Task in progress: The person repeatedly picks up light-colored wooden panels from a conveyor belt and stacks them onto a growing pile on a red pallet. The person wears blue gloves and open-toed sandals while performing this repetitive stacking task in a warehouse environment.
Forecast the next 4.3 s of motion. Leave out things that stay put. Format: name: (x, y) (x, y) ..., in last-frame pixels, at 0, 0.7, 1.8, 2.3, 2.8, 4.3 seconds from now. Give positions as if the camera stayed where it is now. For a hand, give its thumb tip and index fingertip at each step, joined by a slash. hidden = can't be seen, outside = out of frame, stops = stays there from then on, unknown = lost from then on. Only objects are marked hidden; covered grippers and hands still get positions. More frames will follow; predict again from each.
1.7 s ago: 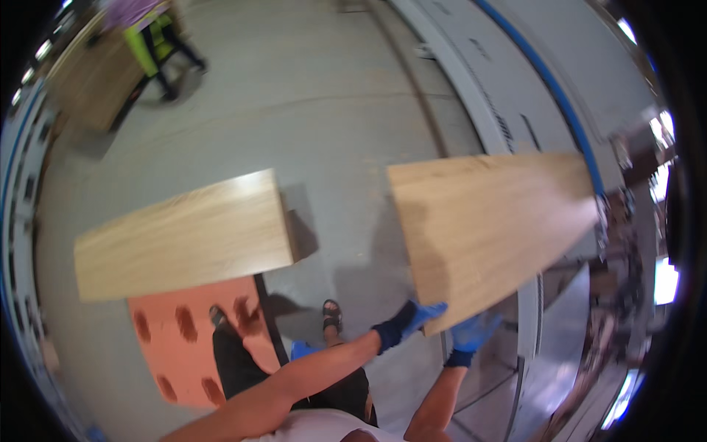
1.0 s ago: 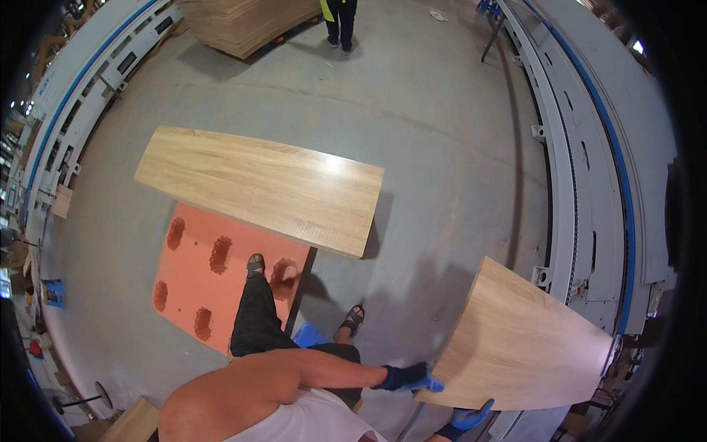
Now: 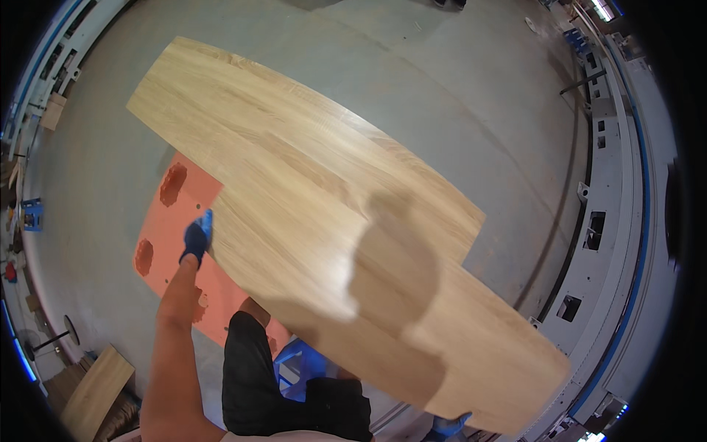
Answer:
light wooden panel: (376, 287) (315, 210) (301, 192) (286, 175) (301, 195) (321, 139)
left hand: (211, 214)/(207, 222) (207, 202)/(218, 202) (183, 152)/(195, 158) (188, 155)/(194, 163) (248, 236)/(249, 240) (360, 359)/(353, 356)
right hand: (469, 412)/(464, 394) (434, 342)/(433, 340) (422, 314)/(419, 310) (428, 314)/(425, 311) (429, 315)/(425, 312) (419, 303)/(416, 293)

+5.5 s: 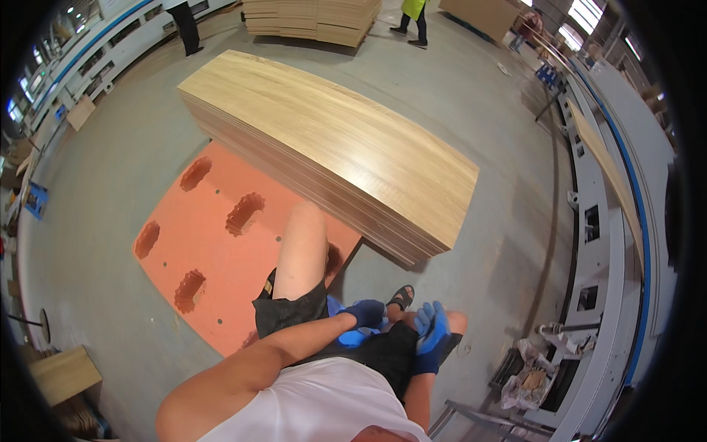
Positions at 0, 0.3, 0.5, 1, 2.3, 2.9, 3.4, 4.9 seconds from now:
light wooden panel: (608, 168) (608, 168) (608, 168) (608, 168) hidden (607, 315) (473, 246) (378, 144)
left hand: (383, 321)/(379, 318) (383, 317)/(380, 316) (387, 314)/(384, 314) (407, 286)/(404, 289) (567, 390)/(560, 394) (482, 196)/(486, 200) (266, 177)/(274, 175) (248, 124)/(250, 133)
right hand: (441, 313)/(436, 302) (472, 301)/(467, 291) (465, 301)/(459, 292) (496, 297)/(487, 283) (570, 412)/(576, 396) outside/(568, 430) outside (460, 255)/(457, 254)

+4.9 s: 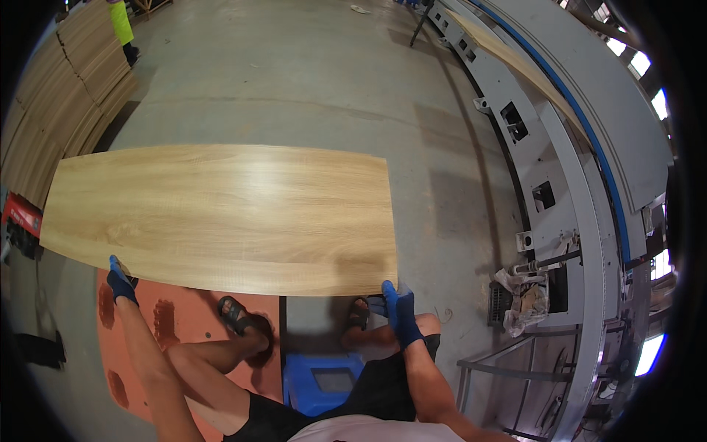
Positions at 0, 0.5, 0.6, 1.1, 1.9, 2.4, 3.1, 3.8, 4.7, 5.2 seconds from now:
light wooden panel: (226, 215) (210, 212) (195, 218) (170, 231) (224, 213) (207, 218) (207, 218) (207, 218) hidden hidden
light wooden panel: (519, 66) (519, 66) (519, 66) (519, 66) (519, 66) (580, 297) (543, 286) (305, 301) (195, 240) (168, 227)
left hand: (111, 254)/(119, 257) (102, 251)/(109, 250) (109, 244)/(118, 250) (108, 245)/(118, 260) (124, 242)/(133, 250) (404, 330)/(409, 333) (472, 418)/(475, 399) (124, 295)/(127, 290) (130, 259)/(142, 266) (114, 251)/(125, 263)
right hand: (386, 284)/(382, 280) (375, 277)/(370, 277) (381, 278)/(375, 278) (382, 273)/(375, 271) (378, 283)/(368, 279) (576, 376)/(574, 356) (576, 383)/(572, 363) (543, 352)/(534, 339) (425, 296)/(421, 295) (399, 291)/(397, 284)

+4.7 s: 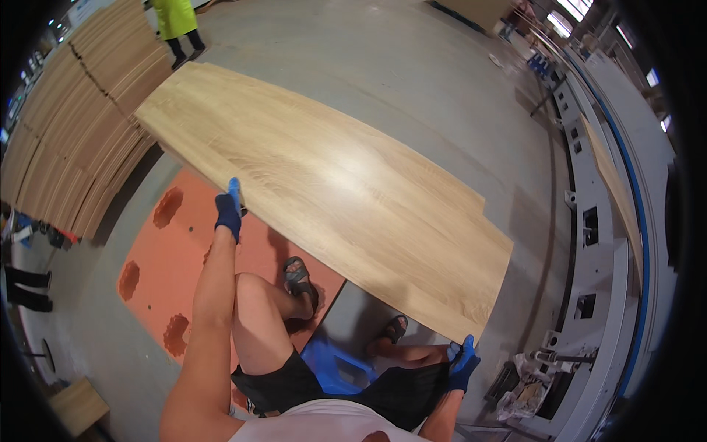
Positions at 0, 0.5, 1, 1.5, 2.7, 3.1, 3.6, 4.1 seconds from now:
light wooden panel: (328, 193) (313, 170) (289, 165) (295, 162) (373, 205) stops
light wooden panel: (614, 186) (614, 186) (614, 186) (614, 186) (559, 439) (571, 419) (461, 349) (366, 274)
left hand: (237, 176)/(243, 188) (224, 161)/(227, 177) (213, 150)/(218, 166) (216, 147)/(219, 161) outside outside (232, 244)/(250, 243) (175, 195)/(185, 190)
right hand: (472, 338)/(468, 337) (460, 321)/(459, 316) (447, 304)/(445, 300) (449, 295)/(447, 292) outside outside outside (519, 388)/(519, 373)

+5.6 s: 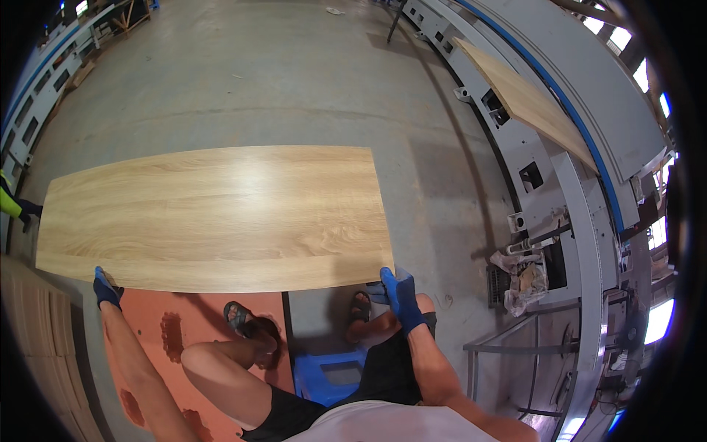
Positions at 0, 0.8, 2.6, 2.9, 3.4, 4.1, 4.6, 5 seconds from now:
light wooden panel: (219, 215) (174, 229) (84, 274) (84, 274) (84, 274) hidden hidden hidden
light wooden panel: (536, 105) (536, 105) (528, 252) (402, 317) (270, 267) (211, 227) (208, 216) (211, 220)
left hand: (98, 266)/(107, 265) (90, 268)/(101, 269) (456, 357)/(452, 353) (143, 329)/(156, 312) (93, 308)/(98, 298) (112, 271)/(122, 269) (102, 259)/(114, 262) (93, 266)/(101, 269)
right hand: (384, 270)/(379, 266) (376, 263)/(371, 263) (593, 338)/(586, 324) (586, 359)/(582, 348) (502, 299)/(493, 286) (396, 284)/(392, 277) (376, 266)/(372, 263) (367, 262)/(365, 259)

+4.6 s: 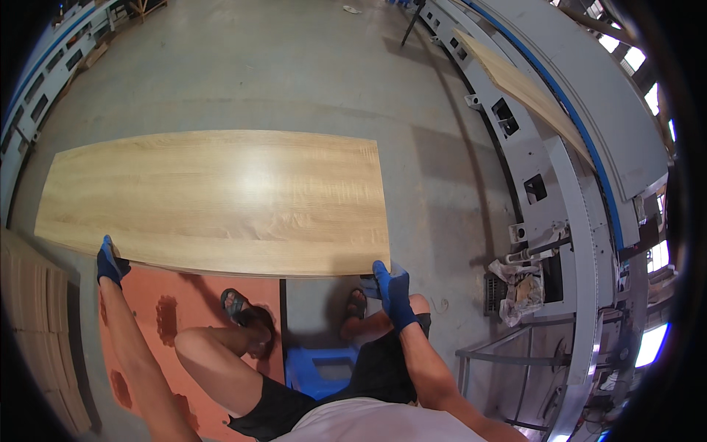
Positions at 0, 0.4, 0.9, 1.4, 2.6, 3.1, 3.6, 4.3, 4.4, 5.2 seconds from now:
light wooden panel: (219, 201) (222, 205) (239, 199) (211, 198) (211, 198) (211, 198) (211, 198) hidden hidden hidden
light wooden panel: (530, 94) (530, 94) (530, 94) (530, 94) (510, 262) (343, 290) (247, 232) (227, 208) stops
left hand: (109, 234)/(121, 239) (99, 240)/(107, 244) (100, 238)/(109, 238) (228, 253)/(244, 267) (410, 354)/(413, 339) (135, 296)/(145, 284) (109, 264)/(117, 260) (114, 248)/(123, 247) (112, 248)/(120, 248) (112, 242)/(121, 241)
right hand: (379, 265)/(376, 262) (371, 260)/(370, 258) (369, 259)/(367, 257) (483, 286)/(469, 272) (585, 352)/(582, 335) (571, 346)/(571, 336) (382, 308)/(362, 306) (403, 282)/(398, 278) (396, 279)/(390, 275) (392, 269)/(385, 271)

